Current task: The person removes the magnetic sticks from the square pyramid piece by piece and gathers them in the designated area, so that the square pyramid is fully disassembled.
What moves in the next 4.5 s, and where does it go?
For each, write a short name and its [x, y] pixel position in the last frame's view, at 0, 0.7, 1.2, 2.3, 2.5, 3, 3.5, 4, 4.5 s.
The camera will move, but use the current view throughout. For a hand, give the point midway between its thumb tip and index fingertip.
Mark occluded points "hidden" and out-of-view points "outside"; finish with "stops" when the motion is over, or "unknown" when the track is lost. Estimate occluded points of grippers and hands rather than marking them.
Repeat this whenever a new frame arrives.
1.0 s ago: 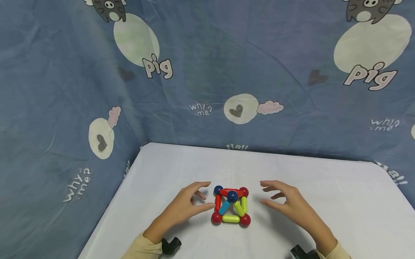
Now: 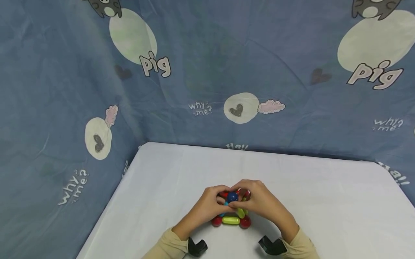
dark blue magnetic ball: [233, 197] [233, 197] [233, 196] [263, 177] stops
left hand: [230, 199] [230, 199] [230, 199] [231, 200] [231, 200] [231, 200] [232, 200] [231, 199] [217, 208]
right hand: [222, 198] [222, 197] [223, 194] [255, 175] [255, 176] [255, 176] [248, 179] [233, 207] [233, 206]

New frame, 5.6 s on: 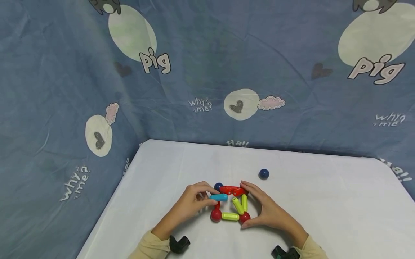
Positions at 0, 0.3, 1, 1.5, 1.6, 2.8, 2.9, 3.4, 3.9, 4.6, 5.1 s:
light blue magnetic stick: [219, 197] [213, 193] [181, 185] stops
left hand: [213, 197] [206, 193] [174, 185] [173, 186] [173, 186] [176, 182] [181, 182] [217, 188] [222, 192] [220, 193] [220, 189]

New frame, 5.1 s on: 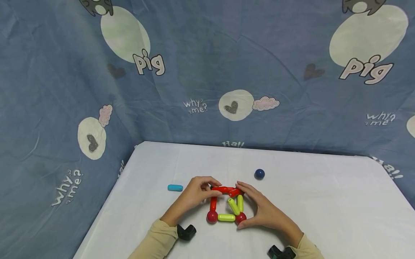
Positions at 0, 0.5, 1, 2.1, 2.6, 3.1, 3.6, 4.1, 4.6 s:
red magnetic stick: [219, 189] [201, 190] [173, 195] [163, 196] stops
left hand: [216, 189] [198, 191] [170, 196] [160, 196] [160, 195] [160, 195] [185, 192] [222, 199] [227, 208]

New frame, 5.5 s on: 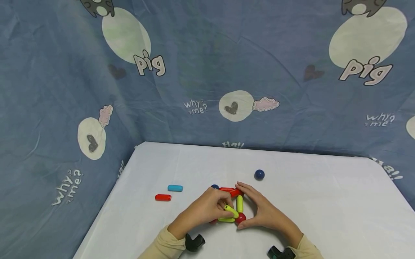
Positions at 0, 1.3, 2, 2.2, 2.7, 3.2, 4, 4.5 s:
lime green magnetic stick: [231, 211] [199, 195] [186, 197] stops
left hand: [228, 212] [194, 196] [180, 199] [178, 200] [177, 199] [177, 198] [177, 200] [185, 195]

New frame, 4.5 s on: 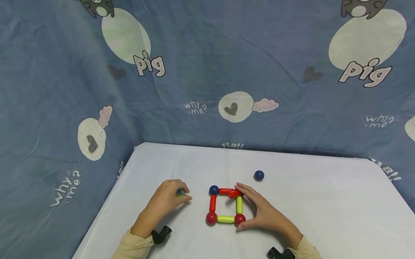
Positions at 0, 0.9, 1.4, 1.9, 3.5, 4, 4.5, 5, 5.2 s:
red magnetic stick: [234, 194] [234, 193] [232, 195] [236, 200] [171, 211] [166, 212] stops
left hand: [184, 196] [230, 194] [227, 196] [230, 201] [164, 212] [159, 213] [161, 214] [183, 200] [202, 195]

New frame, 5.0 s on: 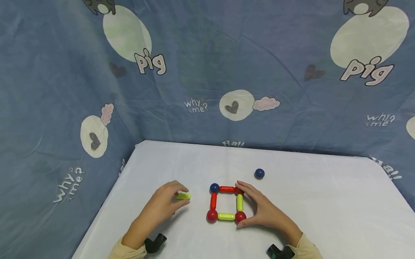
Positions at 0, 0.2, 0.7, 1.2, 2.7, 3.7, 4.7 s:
red magnetic stick: [227, 189] [227, 192] [230, 200] [230, 201] [226, 192] [231, 201] [201, 184]
magnetic stick-and-ball frame: [226, 203] [227, 206] [230, 215] [230, 217] [236, 219] [243, 227] [243, 226]
left hand: [184, 197] [202, 193] [219, 200] [222, 202] [222, 195] [227, 201] [196, 184]

